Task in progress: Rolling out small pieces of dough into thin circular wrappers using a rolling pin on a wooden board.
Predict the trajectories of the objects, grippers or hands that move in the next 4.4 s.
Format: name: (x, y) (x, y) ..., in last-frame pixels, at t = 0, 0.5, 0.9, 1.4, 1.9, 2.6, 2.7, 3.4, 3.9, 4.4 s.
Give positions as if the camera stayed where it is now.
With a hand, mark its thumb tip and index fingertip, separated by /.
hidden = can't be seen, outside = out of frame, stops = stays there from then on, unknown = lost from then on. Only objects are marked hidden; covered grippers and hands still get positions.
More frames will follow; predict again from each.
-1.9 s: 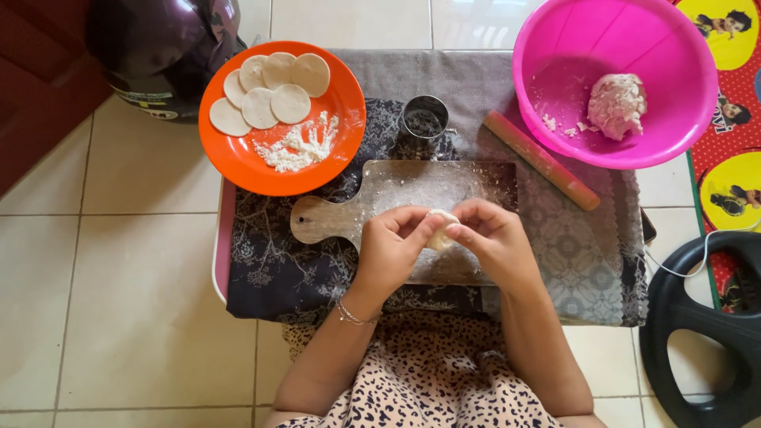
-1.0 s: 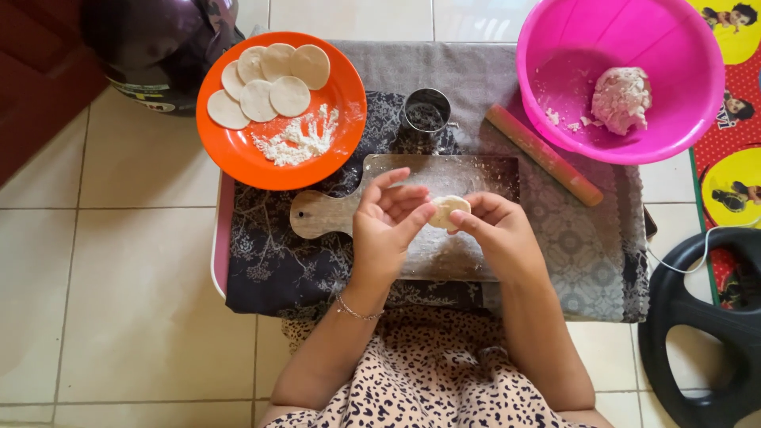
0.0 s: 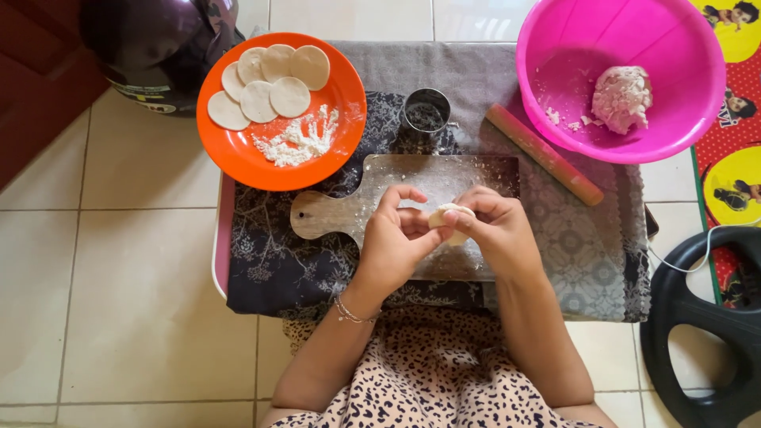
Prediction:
small flattened dough piece: (452, 224) (441, 215) (443, 202) (434, 213) (400, 224) stops
wooden rolling pin: (545, 155) (545, 155) (545, 155) (545, 155) (545, 155) (550, 155) (549, 157) (393, 222) (400, 224) (401, 230)
left hand: (451, 232)/(421, 200) (440, 212)/(433, 196) (440, 195)/(434, 181) (420, 211)/(416, 196) (385, 222)/(381, 221) (440, 284)/(405, 214) (441, 284)/(408, 218) (354, 194)/(335, 153) (355, 204)/(335, 156) (363, 216)/(338, 172)
right hand: (444, 219)/(454, 227) (450, 209)/(442, 203) (452, 214)/(460, 161) (448, 217)/(454, 176) (409, 221)/(416, 191) (562, 186)/(580, 180) (564, 187)/(577, 163) (434, 226)/(423, 206) (442, 196)/(436, 155) (435, 206)/(443, 162)

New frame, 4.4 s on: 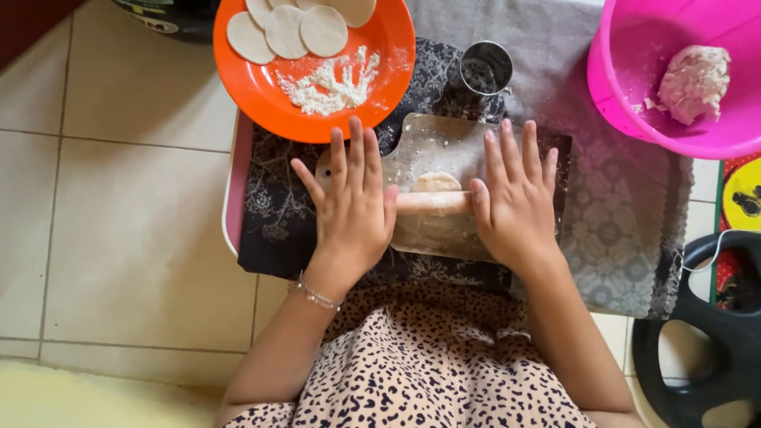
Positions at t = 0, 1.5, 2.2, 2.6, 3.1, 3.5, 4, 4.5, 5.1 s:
wooden rolling pin: (433, 203) (433, 207) (433, 215) (432, 216) (434, 212) (435, 220) (435, 194) (436, 190) (436, 197)
left hand: (392, 183)/(372, 129) (395, 183)/(370, 131) (398, 205)/(374, 149) (395, 206)/(373, 152) (397, 193)/(377, 140) (398, 211)/(383, 160) (397, 162)/(366, 104) (396, 153)/(366, 95) (396, 166)/(366, 108)
right hand: (476, 182)/(490, 133) (472, 183)/(492, 137) (472, 201)/(491, 153) (473, 205)/(493, 154) (472, 189)/(492, 144) (473, 208)/(493, 160) (474, 157)/(504, 111) (478, 151)/(506, 106) (477, 160)/(506, 117)

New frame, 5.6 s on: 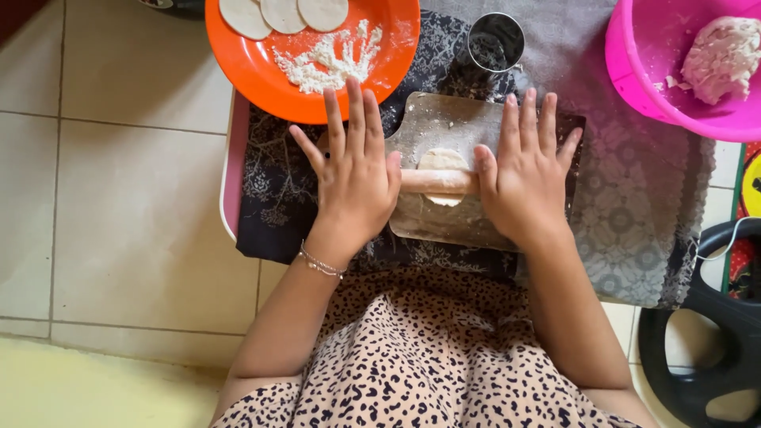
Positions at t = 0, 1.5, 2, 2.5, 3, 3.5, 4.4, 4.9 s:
wooden rolling pin: (439, 182) (449, 206) (458, 204) (442, 183) (441, 177) (444, 160) (445, 171) (445, 151)
left hand: (398, 150)/(368, 88) (413, 217)/(409, 190) (404, 217)/(407, 190) (406, 171)/(377, 116) (400, 134)/(365, 74) (404, 99)/(367, 35) (412, 126)/(375, 63) (409, 93)/(376, 26)
right hand: (482, 146)/(514, 100) (451, 197)/(479, 104) (496, 139)/(515, 86) (471, 141)/(500, 94) (489, 136)/(513, 88) (491, 101)/(523, 61) (494, 128)/(533, 80) (496, 93)/(535, 50)

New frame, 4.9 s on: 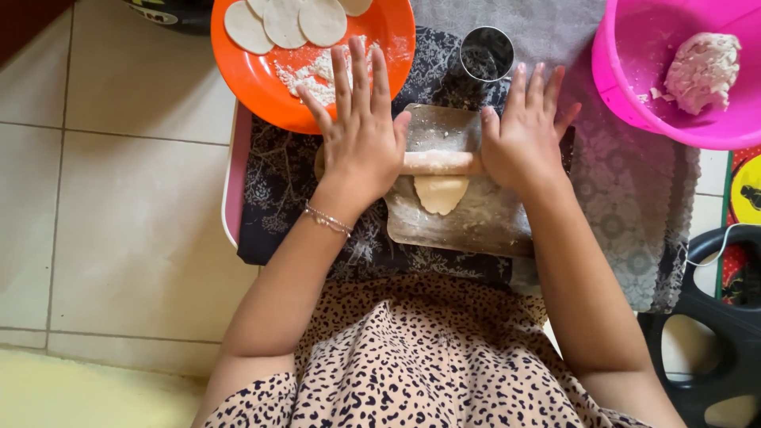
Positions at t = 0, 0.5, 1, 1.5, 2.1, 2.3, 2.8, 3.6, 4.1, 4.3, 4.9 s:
small flattened dough piece: (441, 185) (441, 185) (441, 185) (437, 176) (484, 183) (466, 185) (465, 190) (447, 187) (446, 186) (443, 183) (431, 178)
wooden rolling pin: (440, 163) (441, 150) (423, 160) (422, 151) (428, 130) (436, 137) (451, 140) (447, 141) (450, 145) (450, 139) (432, 159)
left hand: (406, 107)/(374, 46) (407, 80)/(376, 21) (443, 217)/(436, 213) (474, 242)/(448, 184) (479, 233)/(449, 166) (469, 224)/(440, 159) (468, 226)/(435, 167) (467, 230)/(437, 164) (471, 222)/(437, 161) (477, 226)/(437, 157) (385, 190)/(387, 172)
right hand: (488, 108)/(524, 68) (493, 89)/(527, 52) (453, 181)/(455, 150) (454, 174)/(458, 139) (466, 150)/(472, 125) (474, 157)/(483, 133) (489, 165)/(495, 141) (483, 166)/(486, 140) (486, 169)/(488, 144) (487, 167)/(490, 139) (465, 177)/(465, 152)

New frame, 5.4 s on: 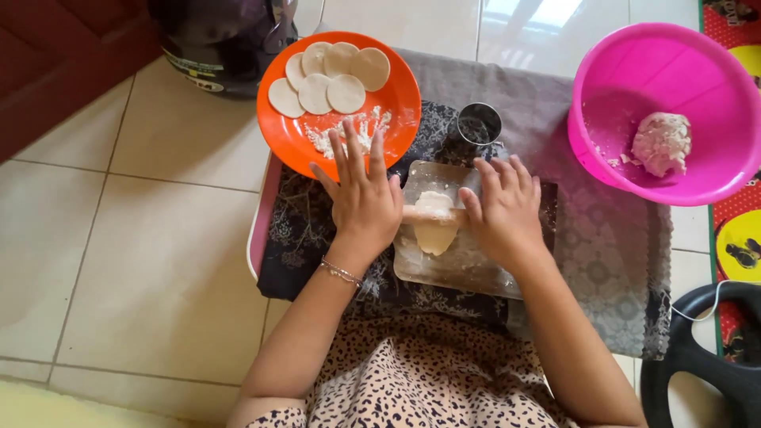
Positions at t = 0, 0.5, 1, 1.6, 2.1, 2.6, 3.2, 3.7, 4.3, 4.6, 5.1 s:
wooden rolling pin: (430, 215) (428, 200) (430, 213) (430, 195) (430, 202) (433, 183) (434, 206) (434, 216) (433, 205) (432, 209) (429, 200)
left hand: (393, 176)/(379, 130) (390, 147)/(366, 103) (396, 174)/(372, 128) (393, 144)/(364, 95) (395, 159)/(368, 112) (394, 117)/(363, 78) (407, 174)/(375, 127) (403, 193)/(379, 147) (400, 178)/(381, 129) (407, 183)/(382, 138) (455, 275)/(443, 229)
right hand: (463, 193)/(478, 161) (470, 169)/(494, 135) (471, 186)/(496, 148) (479, 162)/(501, 129) (475, 171)/(501, 137) (484, 151)/(509, 116) (480, 181)/(500, 146) (471, 191)/(499, 158) (471, 185)/(495, 148) (439, 223)/(459, 172) (451, 217)/(450, 202)

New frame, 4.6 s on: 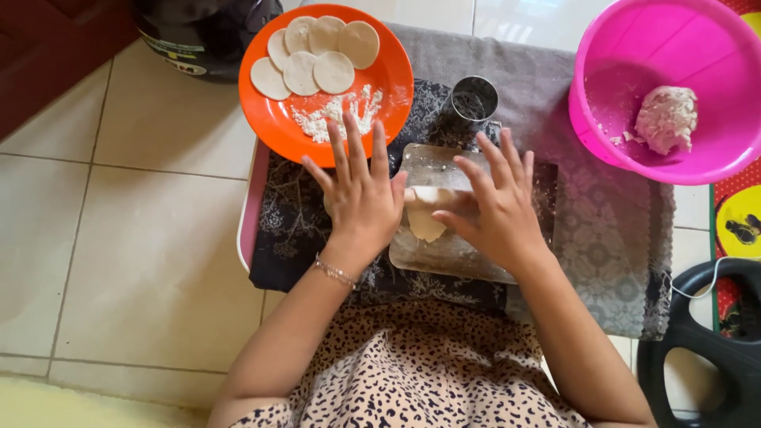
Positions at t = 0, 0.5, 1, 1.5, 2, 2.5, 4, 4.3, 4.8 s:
small flattened dough piece: (427, 214) (429, 204) (430, 205) (442, 200) (442, 203) (448, 212) (443, 217) stops
wooden rolling pin: (432, 196) (428, 187) (427, 175) (451, 173) (489, 152) (507, 142) (441, 218) (438, 218) (441, 229)
left hand: (404, 169)/(377, 121) (455, 265)/(443, 217) (450, 244)/(437, 202) (461, 248)/(444, 213) (448, 272)/(440, 213) (460, 225)/(465, 191) (406, 200)/(391, 148) (404, 187)/(386, 140) (411, 219)/(394, 166)
right hand: (439, 211)/(459, 156) (452, 204)/(451, 189) (460, 189)/(450, 162) (488, 200)/(476, 177) (509, 195)/(499, 164) (524, 202)/(525, 166) (476, 205)/(486, 164) (473, 192)/(487, 151) (477, 218)/(491, 174)

